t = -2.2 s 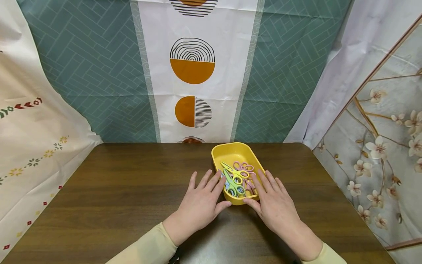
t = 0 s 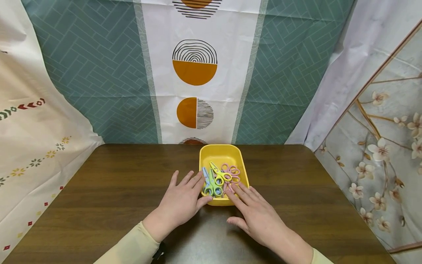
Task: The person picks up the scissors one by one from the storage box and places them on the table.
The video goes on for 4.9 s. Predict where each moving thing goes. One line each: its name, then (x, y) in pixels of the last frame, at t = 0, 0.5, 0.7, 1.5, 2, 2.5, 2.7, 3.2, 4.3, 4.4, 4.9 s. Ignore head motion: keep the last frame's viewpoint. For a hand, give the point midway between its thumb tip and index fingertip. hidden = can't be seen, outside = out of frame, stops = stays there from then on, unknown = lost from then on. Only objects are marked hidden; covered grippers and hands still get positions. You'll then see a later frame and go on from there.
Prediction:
yellow plastic storage box: (224, 174) (219, 174) (218, 174) (214, 171) stops
green scissors: (213, 184) (213, 184) (213, 184) (213, 184) (213, 184) (213, 184) (213, 184) (212, 177) (209, 175) (208, 175) (209, 169)
left hand: (206, 188) (202, 187) (201, 186) (197, 184) (197, 182) (207, 182) (208, 184) stops
right hand: (225, 205) (226, 200) (228, 195) (225, 192) (228, 198) (227, 199) (226, 197) stops

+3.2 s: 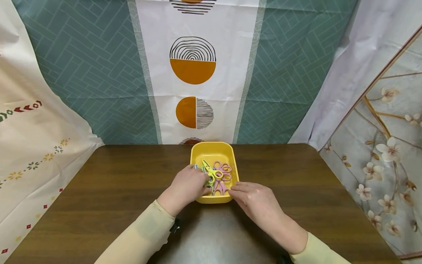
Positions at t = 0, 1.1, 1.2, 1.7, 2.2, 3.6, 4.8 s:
green scissors: (209, 181) (207, 181) (206, 181) (206, 175) (210, 173) (185, 170) (159, 180)
left hand: (206, 190) (209, 188) (209, 188) (208, 187) (209, 185) (191, 179) (167, 183)

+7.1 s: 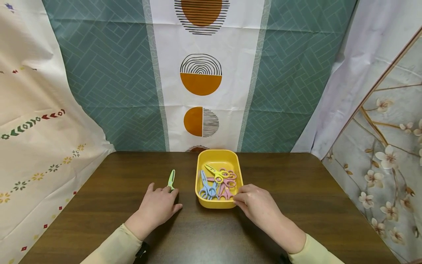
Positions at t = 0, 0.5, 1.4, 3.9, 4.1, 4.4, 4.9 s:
green scissors: (171, 182) (167, 180) (147, 174) hidden (115, 164) stops
left hand: (176, 200) (171, 197) (152, 189) unknown

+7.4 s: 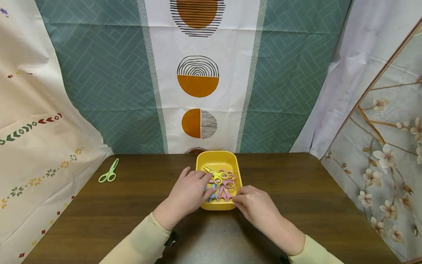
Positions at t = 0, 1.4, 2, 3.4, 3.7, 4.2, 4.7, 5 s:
left hand: (211, 184) (217, 192) (217, 193) (216, 190) (215, 189) (214, 187) stops

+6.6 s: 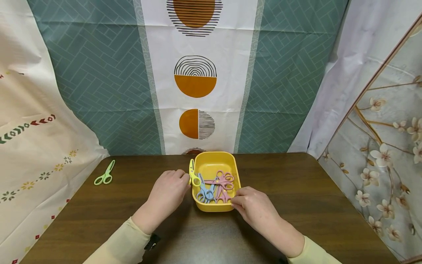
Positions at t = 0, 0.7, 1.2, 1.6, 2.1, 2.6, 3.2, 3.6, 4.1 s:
yellow scissors: (193, 174) (180, 177) (175, 179) (173, 183) (172, 185) (171, 186) (171, 186) (172, 186) (172, 182)
left hand: (185, 185) (172, 187) (167, 189) (165, 191) (163, 192) (161, 196) (161, 197) (162, 196) (175, 199)

